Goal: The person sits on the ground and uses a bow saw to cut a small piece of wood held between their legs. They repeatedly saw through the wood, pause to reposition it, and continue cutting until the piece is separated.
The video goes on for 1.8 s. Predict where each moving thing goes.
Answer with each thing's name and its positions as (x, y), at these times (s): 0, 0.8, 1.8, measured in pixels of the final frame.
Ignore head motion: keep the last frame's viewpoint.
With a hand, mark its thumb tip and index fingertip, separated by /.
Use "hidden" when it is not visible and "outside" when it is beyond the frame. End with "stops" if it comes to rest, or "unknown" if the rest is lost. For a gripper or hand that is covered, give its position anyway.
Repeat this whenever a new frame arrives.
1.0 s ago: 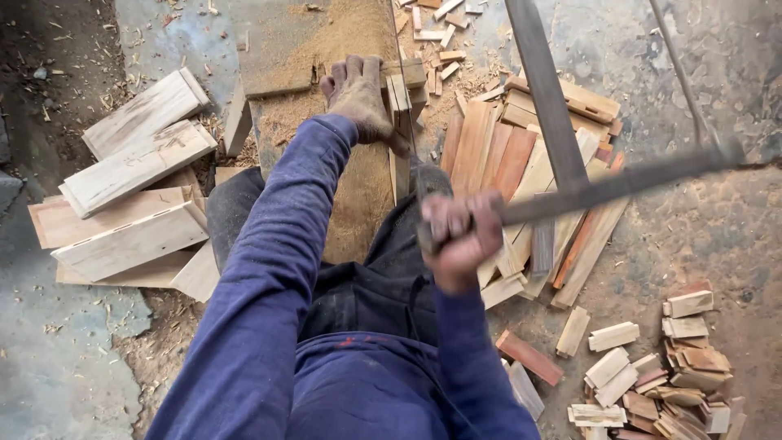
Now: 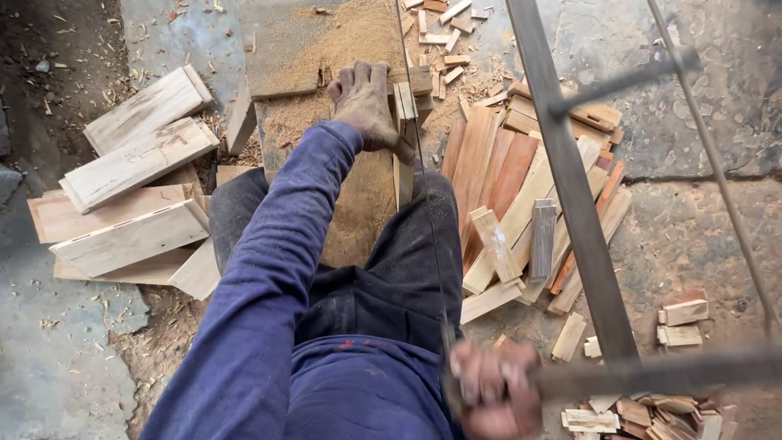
wooden frame bow saw: (580, 208) (573, 160) (578, 176)
right hand: (519, 365)/(512, 367) (510, 293)/(499, 301) (486, 303)/(493, 306)

